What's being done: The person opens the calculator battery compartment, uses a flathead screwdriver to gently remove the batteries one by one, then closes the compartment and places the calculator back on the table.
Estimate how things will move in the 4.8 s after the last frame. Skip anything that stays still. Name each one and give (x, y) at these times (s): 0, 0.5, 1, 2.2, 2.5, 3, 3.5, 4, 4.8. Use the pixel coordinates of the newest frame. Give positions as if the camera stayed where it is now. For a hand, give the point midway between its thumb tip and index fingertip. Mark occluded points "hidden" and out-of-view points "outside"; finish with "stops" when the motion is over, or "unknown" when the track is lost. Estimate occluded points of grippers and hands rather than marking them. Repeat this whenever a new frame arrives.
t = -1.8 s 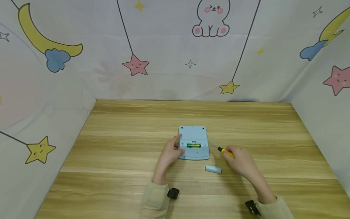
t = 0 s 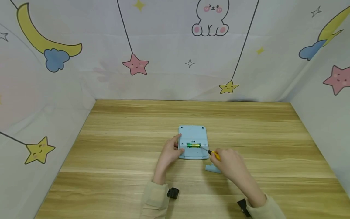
yellow-handled screwdriver: (214, 155) (210, 152) (209, 150) (215, 151) (217, 151) stops
right hand: (211, 158) (209, 154) (206, 151) (210, 153) (211, 153) stops

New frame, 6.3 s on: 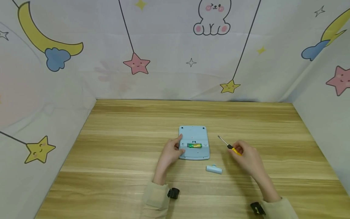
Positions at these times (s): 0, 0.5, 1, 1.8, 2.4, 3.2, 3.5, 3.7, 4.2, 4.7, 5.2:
yellow-handled screwdriver: (234, 150) (237, 147) (238, 148) (241, 147) (242, 149) stops
right hand: (226, 149) (229, 146) (232, 147) (234, 147) (236, 149) (235, 149) (235, 149) (236, 148) (237, 147) (235, 141) (228, 139)

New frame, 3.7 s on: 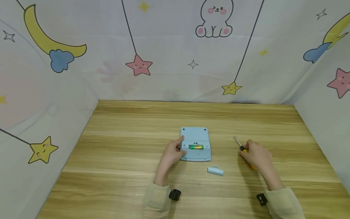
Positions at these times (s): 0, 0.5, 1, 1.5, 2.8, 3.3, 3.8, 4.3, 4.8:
right hand: (238, 150) (239, 148) (237, 143) (230, 140) (211, 146) (206, 147) (200, 148) (195, 148) (192, 149)

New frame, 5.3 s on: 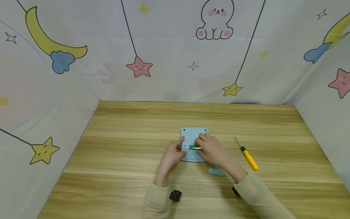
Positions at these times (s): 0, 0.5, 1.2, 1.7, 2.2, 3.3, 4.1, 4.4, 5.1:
green and gold battery: (197, 148) (197, 148) (198, 148) (200, 149) (204, 147) (212, 147) (218, 148) (221, 149) (226, 150)
right hand: (192, 149) (193, 149) (193, 149) (195, 149) (199, 148) (207, 148) (214, 148) (217, 150) (223, 151)

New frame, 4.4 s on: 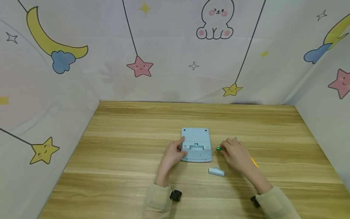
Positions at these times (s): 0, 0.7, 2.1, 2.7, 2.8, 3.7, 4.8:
green and gold battery: (221, 150) (226, 151) (228, 152) (228, 153) stops
right hand: (218, 150) (223, 151) (225, 151) (225, 153) (225, 153) (225, 150) (221, 158)

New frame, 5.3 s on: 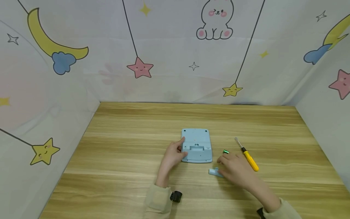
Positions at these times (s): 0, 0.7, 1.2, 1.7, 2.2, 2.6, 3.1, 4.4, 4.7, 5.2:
light blue battery cover: (216, 173) (217, 172) (216, 172) (217, 172) (216, 172) (216, 172) (214, 170) (205, 155) (202, 153) (199, 151)
right hand: (214, 167) (212, 170) (212, 170) (213, 171) (213, 171) (213, 170) (212, 167) (202, 153) (200, 151) (198, 149)

